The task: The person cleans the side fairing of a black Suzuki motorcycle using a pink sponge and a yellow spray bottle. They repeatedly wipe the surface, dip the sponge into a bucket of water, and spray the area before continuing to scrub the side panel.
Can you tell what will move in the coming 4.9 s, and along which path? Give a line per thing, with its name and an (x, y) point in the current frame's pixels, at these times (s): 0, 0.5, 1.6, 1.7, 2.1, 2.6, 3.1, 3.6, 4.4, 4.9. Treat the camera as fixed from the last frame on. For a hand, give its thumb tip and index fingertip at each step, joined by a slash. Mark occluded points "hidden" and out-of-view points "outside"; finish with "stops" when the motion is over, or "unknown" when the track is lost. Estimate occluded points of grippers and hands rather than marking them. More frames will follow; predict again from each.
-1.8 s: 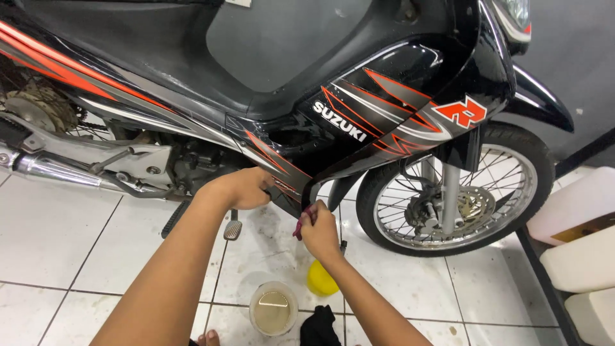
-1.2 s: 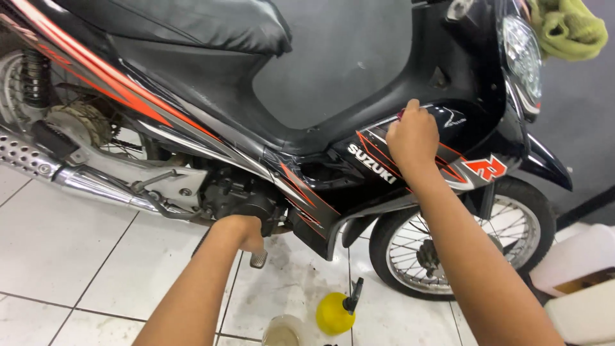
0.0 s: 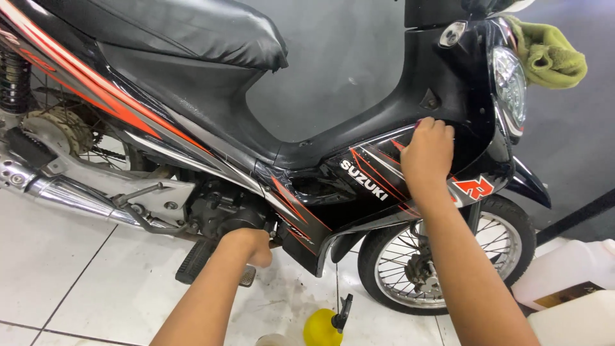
pink sponge: (419, 124) hidden (411, 130) (409, 131) (402, 132) (392, 135) (383, 137) (358, 145) (333, 162) (323, 171)
right hand: (419, 146)/(422, 134) (432, 146)/(441, 128) (414, 161)/(420, 145) (438, 144)/(443, 136) (422, 161)/(434, 137) (414, 151)/(418, 134) (386, 154)/(386, 145) (363, 162)/(360, 156) (339, 177)/(332, 168) (330, 185)/(325, 180)

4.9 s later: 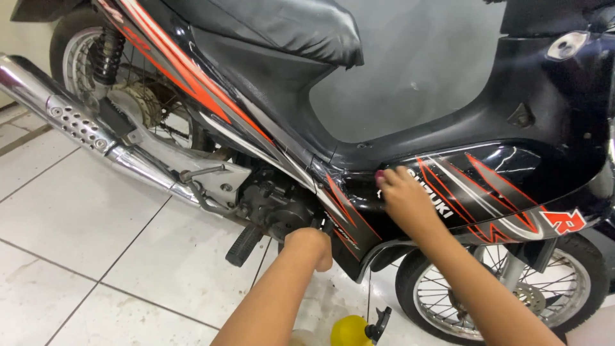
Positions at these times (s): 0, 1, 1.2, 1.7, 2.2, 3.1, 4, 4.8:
pink sponge: (381, 177) (323, 160) (334, 177) (328, 170) (327, 176) (361, 200) (411, 194) (436, 168)
left hand: (311, 267)/(314, 251) (301, 265)/(302, 266) (303, 265)/(303, 266) (302, 264)/(304, 265) (302, 264)/(304, 265) (303, 262)/(305, 261) (305, 257)/(304, 259) (306, 259)/(308, 252)
right hand: (387, 192)/(381, 186) (325, 166)/(319, 168) (336, 186)/(333, 190) (332, 178)/(324, 179) (329, 188)/(323, 181) (367, 215)/(363, 214) (418, 206)/(413, 206) (440, 189)/(433, 181)

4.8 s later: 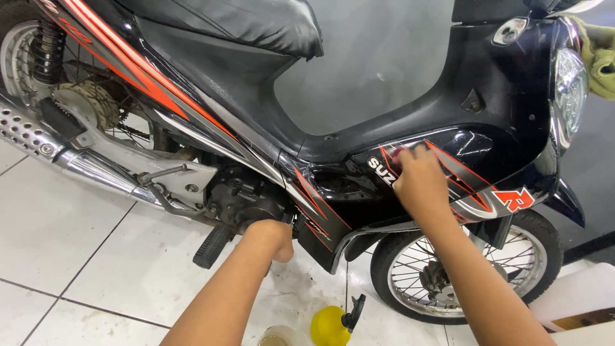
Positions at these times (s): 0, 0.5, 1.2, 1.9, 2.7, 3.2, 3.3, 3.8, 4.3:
pink sponge: (398, 154) (413, 135) (408, 148) (447, 150) (391, 186) (348, 203) (346, 206) (321, 213) (298, 219)
left hand: (275, 252)/(278, 245) (274, 255)/(282, 238) (274, 254)/(277, 241) (275, 254)/(275, 249) (277, 253)/(276, 249) (276, 253)/(274, 249) (272, 252)/(273, 248) (270, 266)/(271, 258) (272, 258)/(269, 248)
right hand: (403, 174)/(396, 167) (419, 161)/(414, 149) (418, 157)/(414, 154) (460, 171)/(460, 159) (406, 197)/(398, 192) (356, 209)/(355, 208) (357, 211)/(355, 211) (312, 223)/(309, 223) (306, 228)/(305, 230)

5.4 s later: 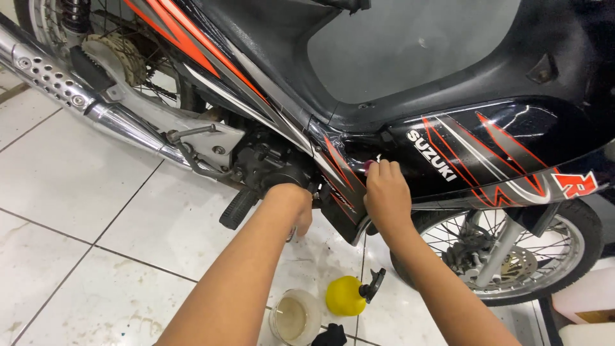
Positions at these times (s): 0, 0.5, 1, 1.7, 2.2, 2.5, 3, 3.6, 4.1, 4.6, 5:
pink sponge: (369, 166) (386, 163) (384, 162) (396, 137) (390, 146) (446, 125) (492, 118) (448, 121) (434, 122) (421, 123) (410, 124)
right hand: (379, 184)/(376, 179) (397, 185)/(393, 175) (396, 185)/(391, 168) (411, 159)/(404, 149) (405, 165)/(399, 158) (458, 144)/(454, 140) (488, 142)/(491, 131) (451, 148)/(455, 130) (471, 150)/(477, 126) (470, 143)/(456, 129) (419, 144)/(414, 135)

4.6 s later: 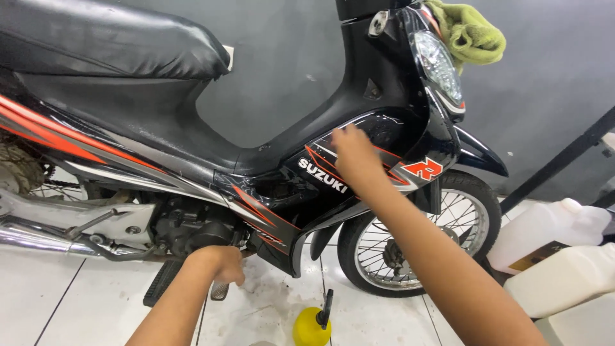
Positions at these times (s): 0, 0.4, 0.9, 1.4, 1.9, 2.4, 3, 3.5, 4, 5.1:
pink sponge: (308, 149) (301, 152) (286, 160) (285, 167) (232, 181) (231, 177) (242, 198) (285, 199) (255, 203) (281, 172)
left hand: (239, 282)/(235, 276) (233, 281)/(233, 273) (221, 278)/(225, 290) (222, 277)/(223, 291) (213, 286)/(214, 288) (215, 287)/(217, 294) (219, 282)/(218, 293) (223, 278)/(223, 287) (225, 275)/(226, 286) (214, 288)/(217, 294)
right hand: (351, 154)/(337, 146) (314, 166)/(307, 160) (295, 174)/(292, 169) (293, 178)/(292, 179) (245, 193)/(240, 186) (253, 190)/(238, 180) (259, 207)/(248, 202) (302, 210)/(294, 201) (274, 213)/(261, 205) (292, 182)/(290, 185)

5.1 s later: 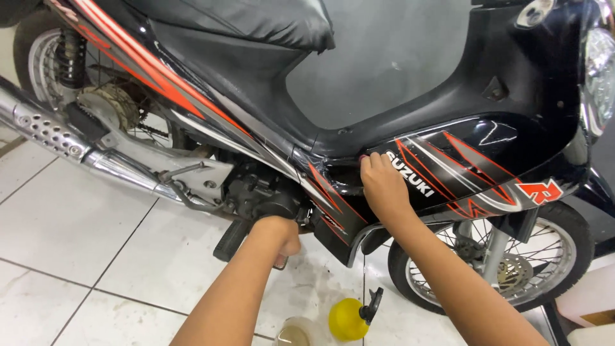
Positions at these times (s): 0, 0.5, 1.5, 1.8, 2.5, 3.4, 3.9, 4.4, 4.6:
pink sponge: (363, 159) (311, 160) (330, 190) (317, 169) (391, 169) hidden hidden (420, 134) (438, 124)
left hand: (279, 257)/(280, 263) (279, 250)/(281, 247) (280, 247)/(282, 246) (281, 248)/(283, 245) (282, 248)/(285, 243) (289, 249)/(289, 247) (286, 245)/(284, 254) stops
right hand: (372, 171)/(370, 174) (320, 169)/(318, 168) (344, 203)/(337, 198) (330, 185)/(325, 176) (393, 191)/(399, 174) (418, 168)/(422, 148) (480, 145)/(486, 135) (433, 156)/(424, 143) (440, 149)/(438, 133)

